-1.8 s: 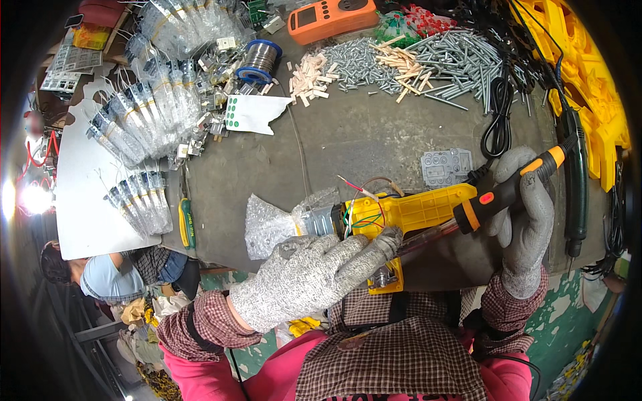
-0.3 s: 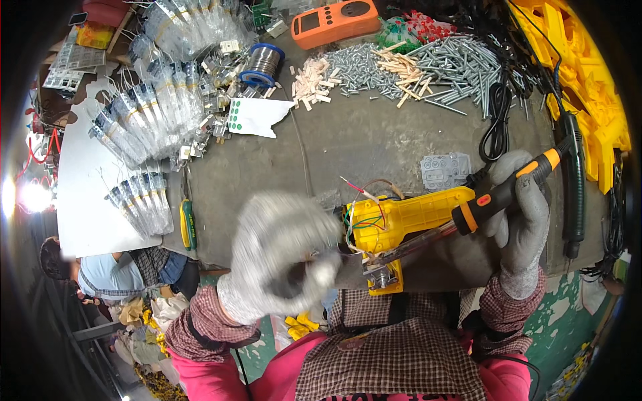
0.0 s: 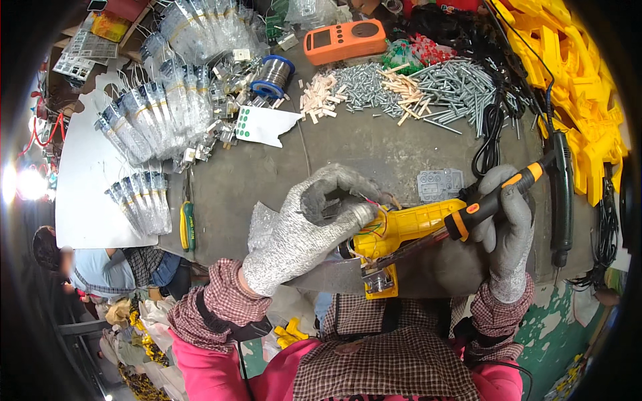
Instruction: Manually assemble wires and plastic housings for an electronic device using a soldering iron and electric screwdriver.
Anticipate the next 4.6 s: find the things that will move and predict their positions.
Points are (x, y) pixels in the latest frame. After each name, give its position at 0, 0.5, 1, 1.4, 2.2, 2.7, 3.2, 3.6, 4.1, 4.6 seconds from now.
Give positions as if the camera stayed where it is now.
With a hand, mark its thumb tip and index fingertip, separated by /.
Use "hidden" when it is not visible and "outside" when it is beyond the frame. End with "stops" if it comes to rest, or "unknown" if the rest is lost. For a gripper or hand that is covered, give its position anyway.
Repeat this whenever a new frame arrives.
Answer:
yellow housing with wires and wrapped heating plate: (381, 231) (386, 237) (383, 225) (382, 224) (368, 228) (368, 228) (368, 228) (368, 228) (390, 231) (386, 220)
left hand: (370, 213)/(370, 194) (390, 214)/(391, 201) (348, 261)/(368, 243) (353, 265)/(376, 244) (329, 277)/(343, 263) (335, 279)/(354, 261) (341, 276)/(363, 258) (338, 279)/(353, 257) (350, 259)/(377, 225) (352, 259)/(384, 234)

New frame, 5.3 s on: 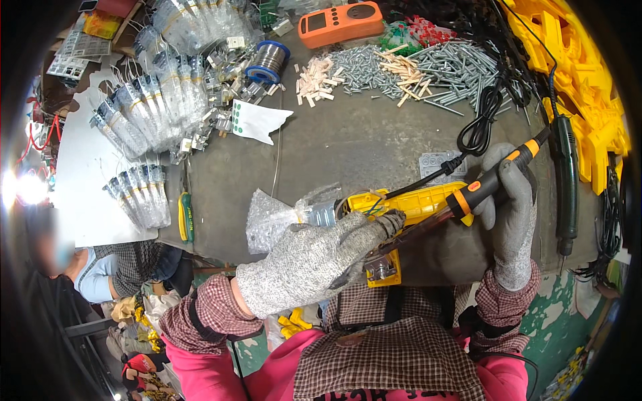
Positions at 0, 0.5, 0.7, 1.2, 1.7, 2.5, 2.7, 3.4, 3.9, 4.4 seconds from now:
black and orange soldering iron: (475, 190) (481, 190) (479, 188) (532, 187) (437, 4) (415, 10) (415, 10) (415, 10) hidden hidden
left hand: (354, 260)/(381, 226) (348, 262)/(384, 227) (347, 260)/(382, 229) (358, 260)/(396, 225) (361, 262)/(397, 220) (362, 261)/(397, 218) (366, 250)/(399, 215) (335, 256)/(359, 244) (349, 258)/(363, 239) (348, 252)/(362, 242)
right hand: (508, 159)/(484, 166) (514, 162)/(489, 169) (514, 159)/(490, 163) (572, 160)/(550, 157) (439, 24)/outside (435, 261)/(430, 235) (390, 277)/(387, 255) (384, 274)/(381, 256) stops

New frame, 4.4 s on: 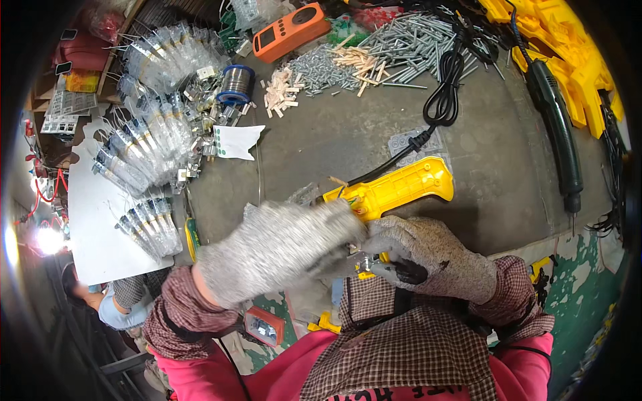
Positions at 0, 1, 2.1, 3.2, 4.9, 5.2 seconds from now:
yellow housing with wires and wrapped heating plate: (365, 200) (360, 204) (361, 205) (358, 205) (357, 217) (348, 215)
left hand: (332, 247)/(343, 236) (332, 255)/(339, 244) (332, 256)/(338, 241) (334, 257)/(338, 248) (340, 226)/(327, 199) (320, 245)/(308, 221)
right hand: (378, 269)/(367, 251) (376, 271)/(368, 252) (377, 275)/(362, 257) (380, 273)/(365, 256) (382, 205)/(372, 187) (426, 235)/(416, 207)

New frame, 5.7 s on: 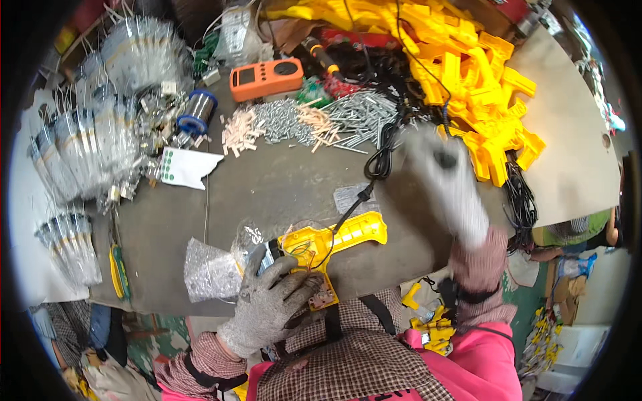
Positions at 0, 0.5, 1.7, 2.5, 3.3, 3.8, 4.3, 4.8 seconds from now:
yellow housing with wires and wrapped heating plate: (305, 245) (311, 244) (305, 222) (301, 217) (299, 223) (305, 222) (307, 224) (312, 251)
bundled black power cord: (380, 160) (414, 138) (347, 168) (331, 177) (346, 159) (359, 107) (355, 117) (426, 160)
left hand: (311, 316)/(313, 283) (315, 313)/(327, 285) (309, 291)/(314, 258) (309, 280)/(303, 266) (294, 261)/(294, 200) (284, 260)/(278, 203) (287, 265)/(281, 209) (260, 265)/(237, 212)
right hand: (403, 159)/(394, 147) (419, 94)/(430, 80) (305, 63)/(298, 60) (289, 65)/(283, 59) (305, 64)/(283, 59) (305, 70)/(283, 67) (293, 57)/(282, 38) (421, 209)/(402, 188)

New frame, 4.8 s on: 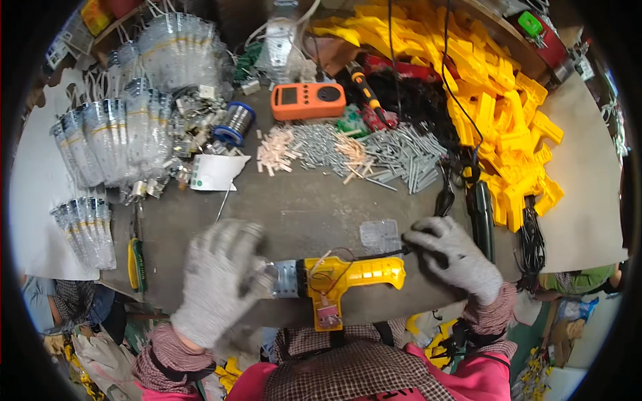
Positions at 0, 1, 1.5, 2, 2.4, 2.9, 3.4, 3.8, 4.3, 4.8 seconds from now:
yellow housing with wires and wrapped heating plate: (327, 278) (367, 270) (328, 273) (320, 268) (312, 266) (311, 270) (310, 270) (311, 269) (307, 270) (326, 265)
bundled black power cord: (444, 200) (443, 222) (445, 219) (430, 230) stops
left hand: (276, 285)/(260, 233) (363, 304)/(373, 277) (340, 255)/(339, 236) (315, 315)/(330, 280) (320, 322)/(329, 280) (324, 333)/(322, 293) (327, 334)/(325, 299) (322, 330)/(327, 301) (306, 332)/(312, 301) (321, 331)/(324, 304)
right hand: (432, 247)/(418, 227) (407, 278)/(399, 262) (384, 264)/(382, 242) (352, 286)/(316, 267) (340, 282)/(317, 268) (337, 292)/(324, 283) (332, 293)/(317, 279) (336, 291)/(321, 278) (462, 216)/(463, 194) (525, 208)/(526, 188)

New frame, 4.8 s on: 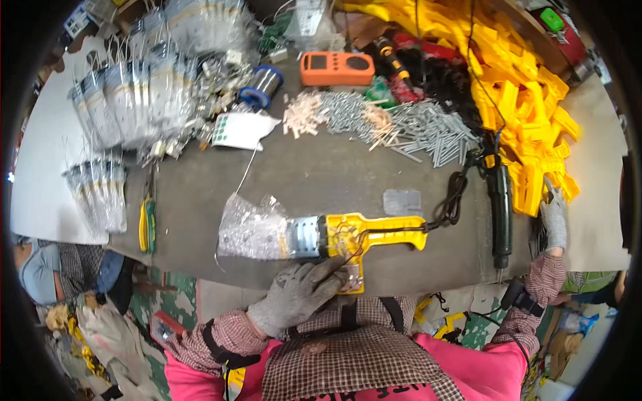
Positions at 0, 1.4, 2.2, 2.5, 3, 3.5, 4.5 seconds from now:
yellow housing with wires and wrapped heating plate: (345, 235) (323, 240) (312, 239) stops
left hand: (334, 304)/(340, 274) (343, 304)/(342, 276) (388, 276)/(399, 220) (335, 127)/(344, 108) (332, 101)/(335, 91) (300, 170)/(308, 156) (326, 173)/(330, 142)
right hand: (543, 202)/(545, 183) (372, 292)/(372, 209) (384, 218)/(383, 208) (360, 144)/(358, 135) (353, 113)/(356, 104) (366, 139)/(371, 122) (365, 165)/(350, 147)

